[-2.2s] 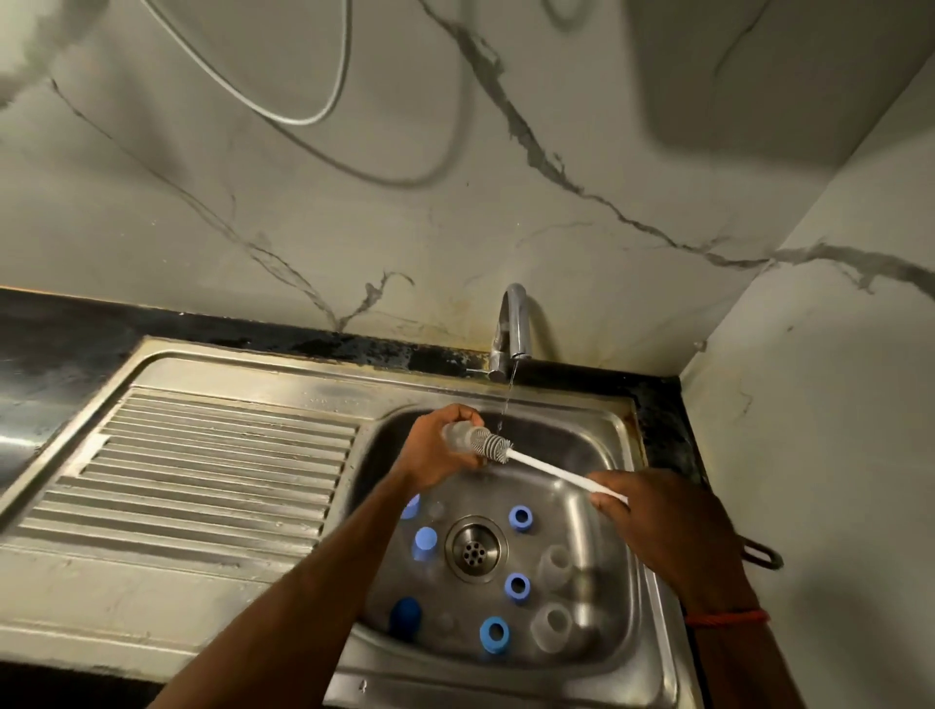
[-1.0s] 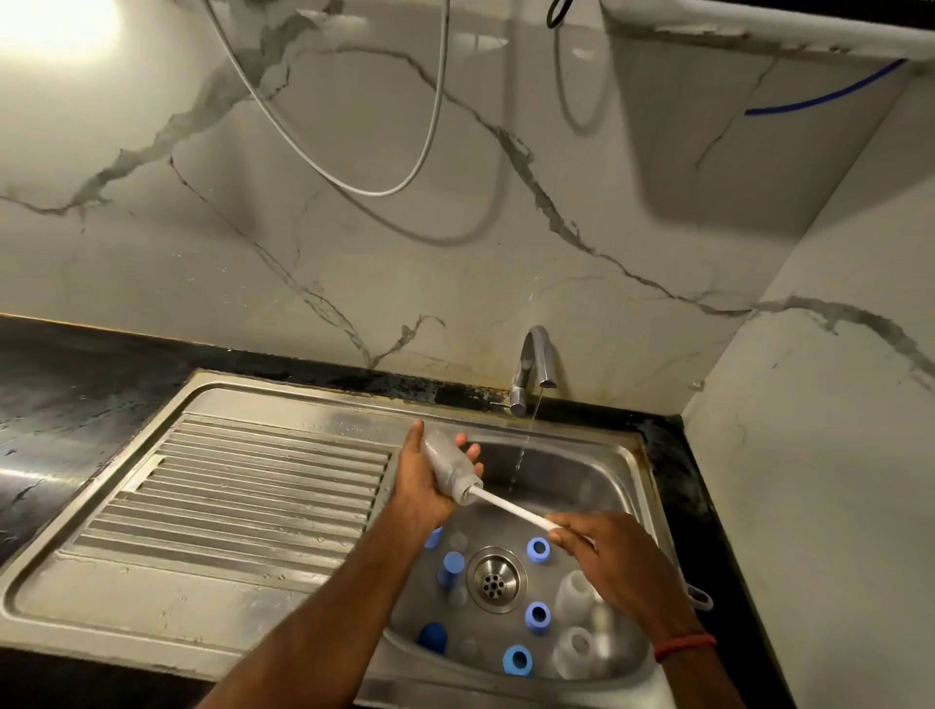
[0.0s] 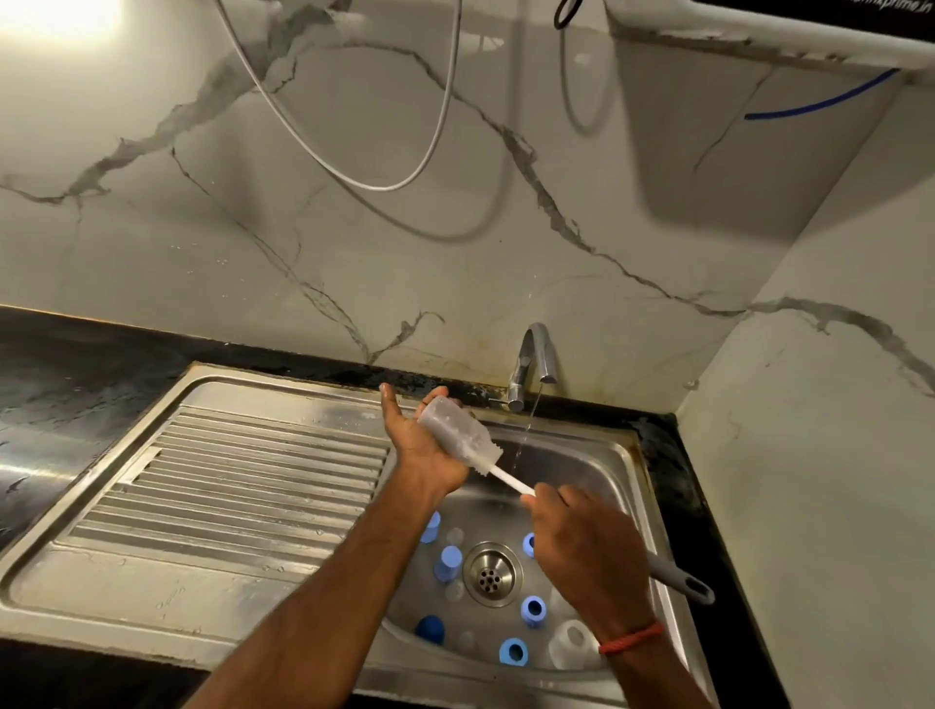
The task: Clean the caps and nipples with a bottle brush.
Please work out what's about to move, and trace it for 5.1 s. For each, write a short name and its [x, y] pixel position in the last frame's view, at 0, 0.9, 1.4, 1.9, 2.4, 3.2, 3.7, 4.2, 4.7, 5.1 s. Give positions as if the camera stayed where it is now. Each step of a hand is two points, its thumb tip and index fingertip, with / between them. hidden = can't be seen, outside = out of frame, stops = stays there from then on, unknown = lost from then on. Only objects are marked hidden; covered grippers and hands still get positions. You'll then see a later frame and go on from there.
white and grey bottle brush: [526, 490] [519, 483] [510, 486] [519, 470] [516, 462] [511, 485] [544, 471] [530, 487] [523, 482] [534, 475]
translucent baby bottle: [459, 434] [450, 440] [439, 434] [440, 424] [459, 420] [426, 423] [414, 422] [429, 430] [430, 428] [435, 421]
left hand: [396, 381]/[452, 395] [373, 399]/[445, 400] [379, 396]/[440, 399] [365, 386]/[436, 391] [385, 389]/[462, 390] [367, 385]/[424, 396] [370, 381]/[415, 388] [384, 390]/[423, 399] [387, 391]/[428, 398] [389, 384]/[425, 391]
right hand: [529, 502]/[542, 520] [524, 475]/[536, 492] [512, 487]/[521, 505] [524, 469]/[524, 478] [525, 484]/[530, 470] [518, 485]/[521, 504] [544, 474]/[549, 476] [532, 501]/[532, 493] [524, 484]/[520, 473] [538, 499]/[539, 481]

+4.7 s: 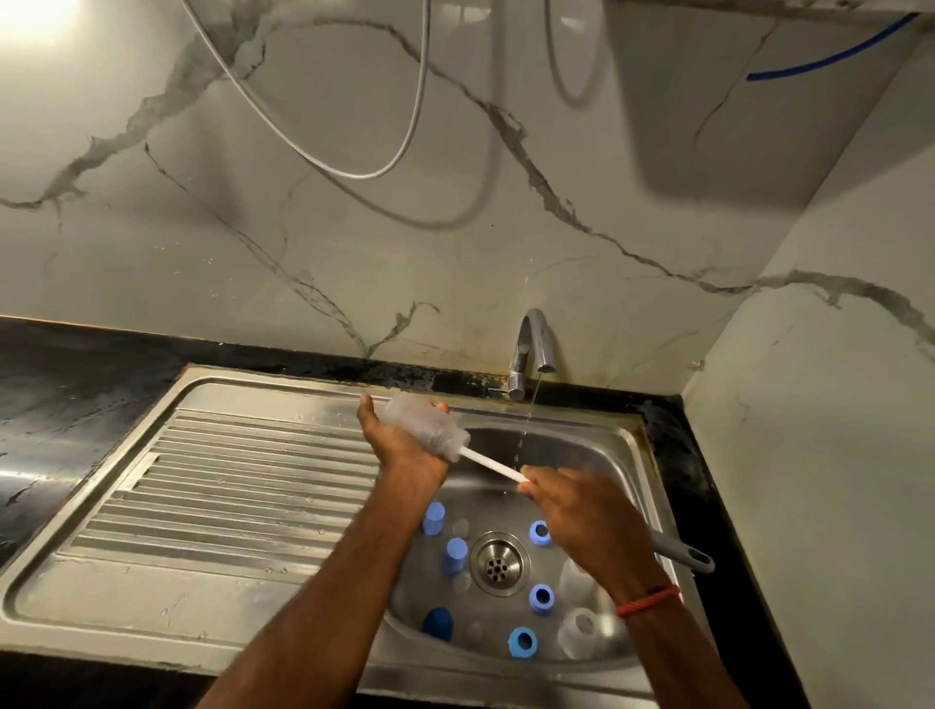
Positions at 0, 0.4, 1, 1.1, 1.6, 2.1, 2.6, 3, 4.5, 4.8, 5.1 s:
white and grey bottle brush: [522, 478] [533, 470] [581, 454] [582, 447] [549, 467] [546, 456] [536, 457] [543, 466] [544, 460] [564, 467] [576, 468]
translucent baby bottle: [425, 425] [431, 418] [422, 407] [425, 404] [456, 427] [449, 425] [467, 442] [449, 446] [464, 459] [477, 458] [477, 458]
left hand: [378, 390]/[422, 394] [381, 382]/[419, 387] [387, 382]/[409, 401] [413, 390]/[423, 405] [441, 421]/[450, 428] [420, 410]/[448, 430] [478, 423]/[471, 418] [480, 453]/[466, 425] [479, 440]/[475, 421] [513, 464]/[497, 434] [505, 458]/[488, 420]
right hand: [523, 481]/[519, 468] [538, 494]/[539, 476] [588, 462]/[581, 458] [588, 456]/[584, 448] [551, 470]/[540, 459] [555, 468]/[540, 442] [541, 464]/[534, 439] [552, 475]/[540, 447] [553, 479]/[543, 454] [572, 482]/[562, 460] [585, 483]/[574, 460]

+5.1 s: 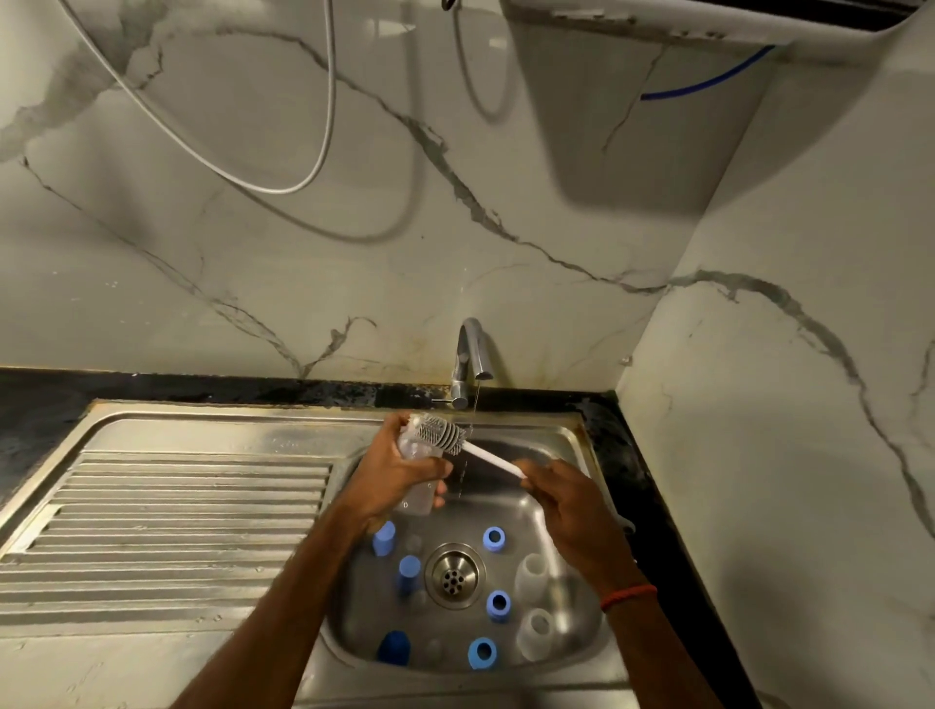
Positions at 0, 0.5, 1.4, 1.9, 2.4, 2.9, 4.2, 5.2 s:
white and grey bottle brush: [517, 471] [511, 472] [526, 470] [525, 462] [471, 485] [445, 501] [456, 472] [482, 479]
translucent baby bottle: [419, 471] [432, 479] [393, 454] [397, 452] [396, 455] [383, 449] [396, 451] [408, 447]
left hand: [447, 468]/[428, 431] [458, 460]/[452, 439] [385, 422]/[412, 417] [360, 415]/[407, 425] [370, 422]/[401, 437] [358, 413]/[393, 423] [371, 409]/[411, 433] [379, 389]/[424, 417]
right hand: [526, 484]/[515, 462] [522, 477]/[511, 467] [535, 480]/[528, 471] [532, 469]/[520, 469] [473, 492]/[464, 474] [448, 511]/[437, 493] [460, 479]/[452, 454] [479, 488]/[472, 469]

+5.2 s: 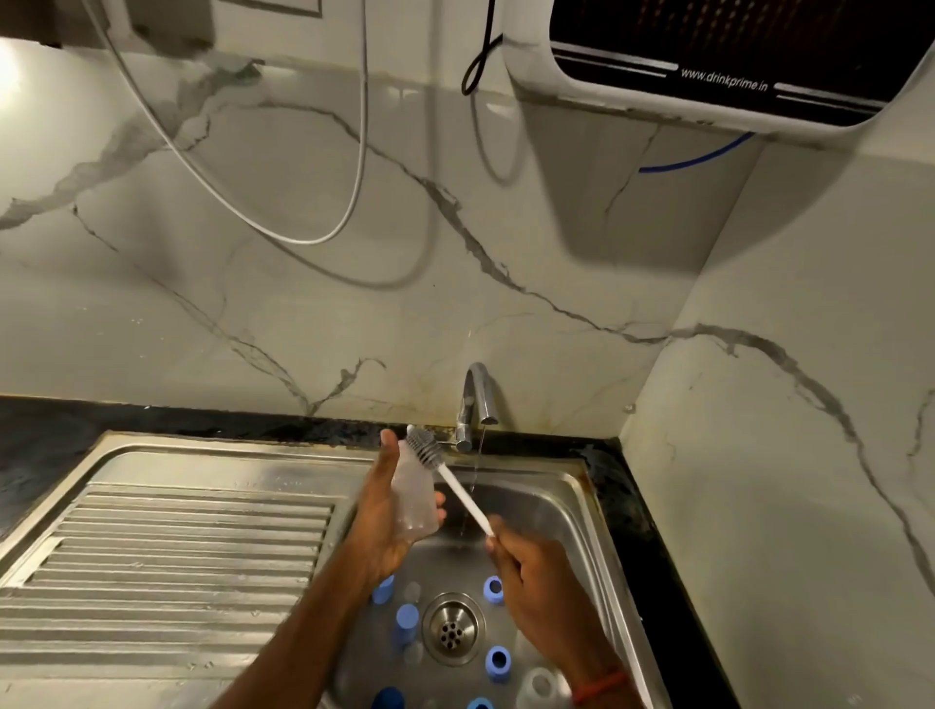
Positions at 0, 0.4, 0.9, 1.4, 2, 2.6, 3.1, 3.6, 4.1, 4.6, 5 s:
white and grey bottle brush: [486, 526] [477, 570] [476, 580] [474, 579] [454, 571] [444, 555] [456, 548] [501, 538] [559, 554] [574, 578] [588, 571]
translucent baby bottle: [413, 491] [393, 487] [373, 487] [375, 487] [369, 496] [378, 494] [374, 501] [378, 500] [444, 503] [481, 531] [512, 547]
left hand: [389, 433]/[430, 461] [373, 440]/[405, 451] [362, 438]/[379, 450] [362, 463]/[382, 466] [342, 467]/[370, 471] [357, 469]/[390, 474] [377, 461]/[410, 468] [382, 467]/[407, 461] [424, 489]/[425, 481] [485, 523]/[460, 509] [526, 552]/[505, 528]
right hand: [483, 535]/[476, 515] [478, 579]/[462, 567] [477, 592]/[461, 583] [475, 585]/[466, 561] [459, 578]/[447, 546] [446, 571]/[435, 536] [454, 560]/[444, 537] [503, 547]/[496, 541] [543, 554]/[547, 570] [574, 594]/[557, 566] [589, 580]/[587, 547]

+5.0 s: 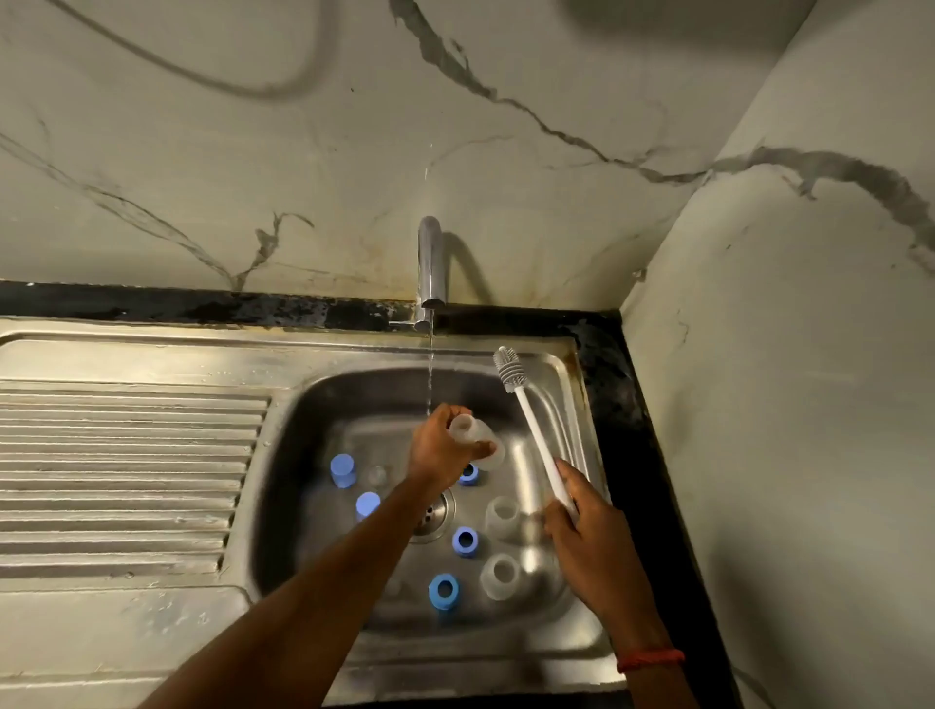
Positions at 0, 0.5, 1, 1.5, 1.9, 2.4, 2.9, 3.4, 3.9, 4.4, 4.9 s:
white and grey bottle brush: [557, 482] [564, 476] [550, 471] [507, 462] [493, 455] [488, 473] [414, 487] [393, 492] [386, 496] [389, 458] [368, 479]
translucent baby bottle: [478, 441] [508, 460] [507, 469] stops
clear bottle nipple: [378, 475] [378, 475] [378, 475] hidden hidden hidden [373, 402] [357, 389] hidden hidden hidden
left hand: [493, 448]/[469, 422] [512, 478]/[507, 436] [483, 474]/[480, 440] [377, 457]/[380, 450] [399, 454]/[393, 441] [402, 431]/[411, 405] [347, 377]/[379, 387] [328, 373]/[361, 372] [264, 361]/[300, 363] [282, 356]/[288, 357] [260, 346]/[277, 359]
right hand: [555, 494]/[558, 454] [557, 489]/[558, 450] [541, 477]/[547, 441] [493, 470]/[498, 435] [476, 459]/[480, 428] [485, 491]/[481, 454] [412, 495]/[398, 496] [389, 506]/[384, 497] [385, 508]/[380, 458] [433, 509]/[409, 450] [371, 486]/[364, 505]

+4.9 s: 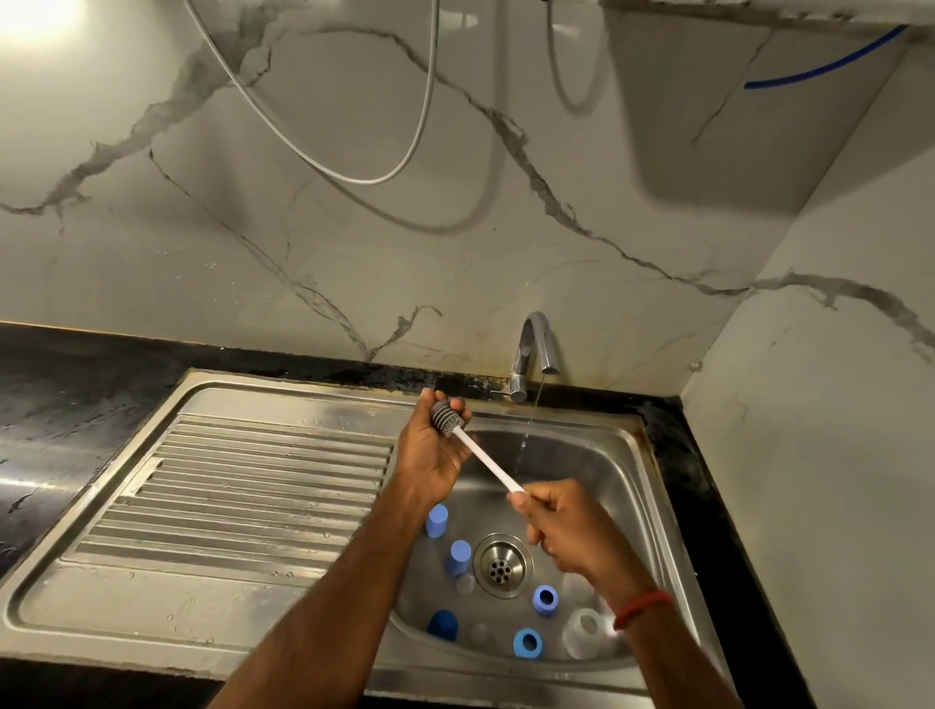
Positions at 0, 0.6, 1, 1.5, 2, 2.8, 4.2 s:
white and grey bottle brush: [514, 488] [514, 513] [550, 489] [519, 471] [530, 471] [513, 479] [527, 488]
clear bottle nipple: hidden hidden [410, 417] [453, 421] [463, 415] hidden [439, 402]
left hand: [431, 391]/[445, 400] [417, 390]/[433, 400] [386, 379]/[403, 394] [443, 411]/[462, 409] [455, 396]/[465, 391] [409, 386]/[447, 421] [432, 398]/[446, 396]
right hand: [518, 492]/[509, 509] [517, 498]/[500, 526] [539, 498]/[540, 482] [511, 475]/[506, 480] [527, 479]/[525, 499] [511, 483]/[511, 498] [527, 496]/[527, 515]

